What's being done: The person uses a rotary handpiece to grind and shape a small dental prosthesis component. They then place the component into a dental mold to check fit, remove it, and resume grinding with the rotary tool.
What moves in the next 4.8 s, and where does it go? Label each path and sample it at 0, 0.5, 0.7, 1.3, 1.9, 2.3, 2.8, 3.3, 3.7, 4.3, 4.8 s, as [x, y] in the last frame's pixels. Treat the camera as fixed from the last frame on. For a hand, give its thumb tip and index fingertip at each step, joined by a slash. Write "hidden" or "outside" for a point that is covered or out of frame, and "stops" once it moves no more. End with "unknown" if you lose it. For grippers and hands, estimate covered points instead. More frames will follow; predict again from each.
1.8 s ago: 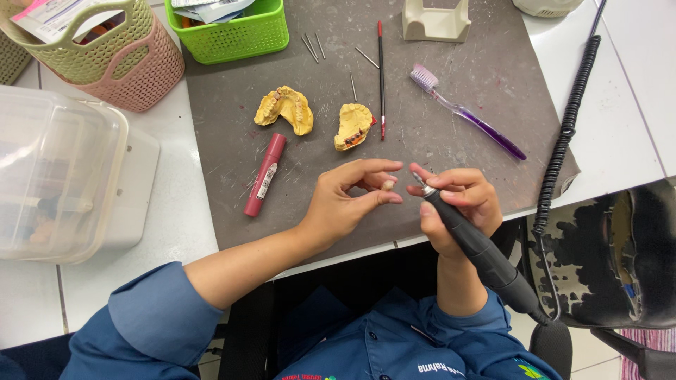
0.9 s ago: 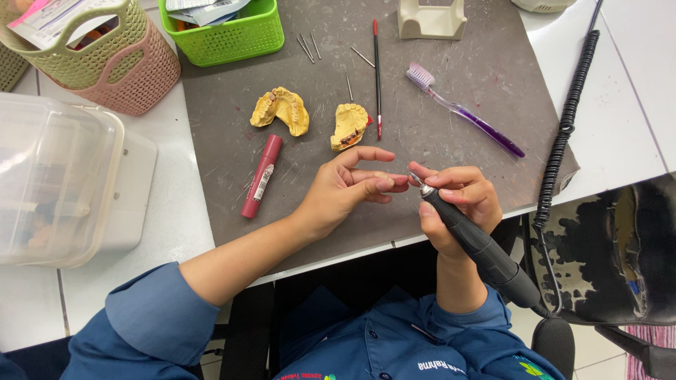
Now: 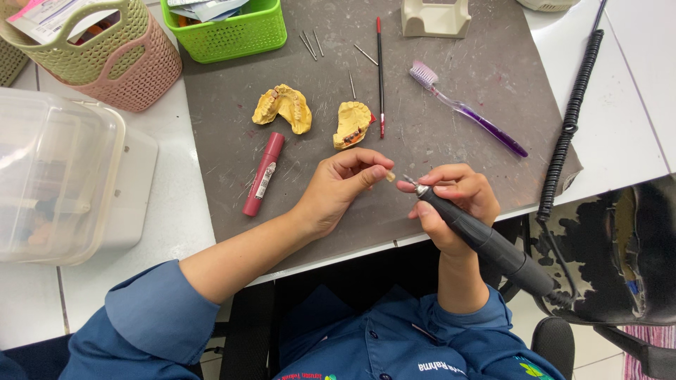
black rotary handpiece: [485, 239] [487, 241] [487, 241] [486, 241] [456, 261] [457, 261] stops
small tooth-colored dental prosthesis piece: [390, 175] [390, 182] [391, 183] [388, 185] stops
left hand: [381, 171]/[389, 165] [389, 196]/[396, 173] [390, 198]/[397, 173] [390, 191]/[390, 182] [386, 192]/[381, 186] stops
right hand: [423, 200]/[445, 189] [427, 204]/[443, 192] [425, 205]/[443, 192] [423, 205]/[443, 193] [397, 212]/[419, 202] [397, 211]/[419, 203] [398, 211]/[419, 204] [402, 212]/[424, 203] [400, 213]/[423, 207] [402, 211]/[423, 204] [400, 210]/[422, 200]

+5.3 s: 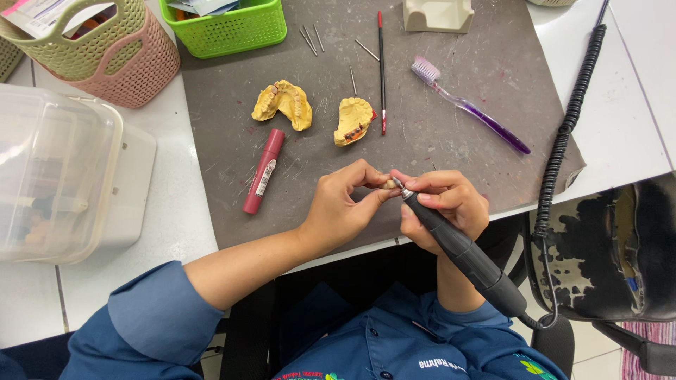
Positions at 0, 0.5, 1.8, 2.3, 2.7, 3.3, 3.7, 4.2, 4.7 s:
black rotary handpiece: [465, 253] [484, 248] [476, 253] [472, 255] [470, 256] [463, 260] [463, 260] [464, 259] [523, 226]
left hand: [393, 191]/[384, 185] [392, 190]/[395, 180] [392, 195]/[398, 180] [392, 195]/[399, 180] [392, 196]/[399, 181] [393, 197]/[399, 187] [392, 197]/[399, 187] [393, 198]/[399, 185] [386, 184]/[401, 180]
right hand: [403, 207]/[424, 197] [421, 206]/[443, 197] [412, 209]/[435, 201] [409, 210]/[432, 204] [410, 210]/[433, 204] [405, 212]/[431, 205] [405, 212]/[429, 206] [406, 210]/[430, 204] [467, 175]/[472, 182]

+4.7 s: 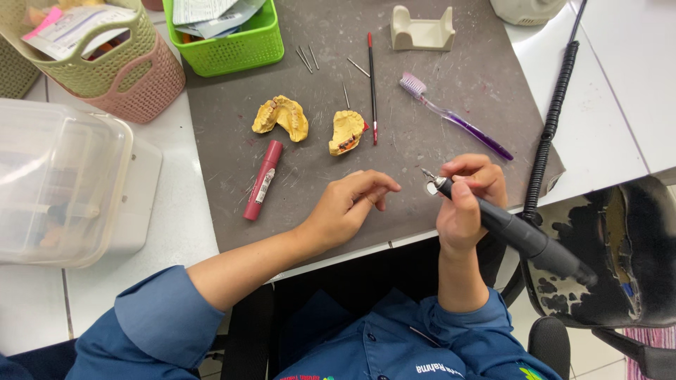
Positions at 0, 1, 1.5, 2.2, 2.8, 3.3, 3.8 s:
black rotary handpiece: [511, 229] [436, 12] stops
small tooth-colored dental prosthesis piece: hidden hidden hidden [348, 139] [358, 153] [355, 127] hidden
left hand: [381, 192]/[395, 188] [381, 177]/[380, 163] [381, 181]/[381, 166] [345, 146]/[343, 137] [347, 154]/[336, 129] [348, 161]/[343, 120] [350, 162]/[341, 123]
right hand: [457, 183]/[462, 189] outside outside/[419, 15] outside [361, 165]/[357, 148] [369, 141]/[354, 123] [365, 151]/[354, 142]

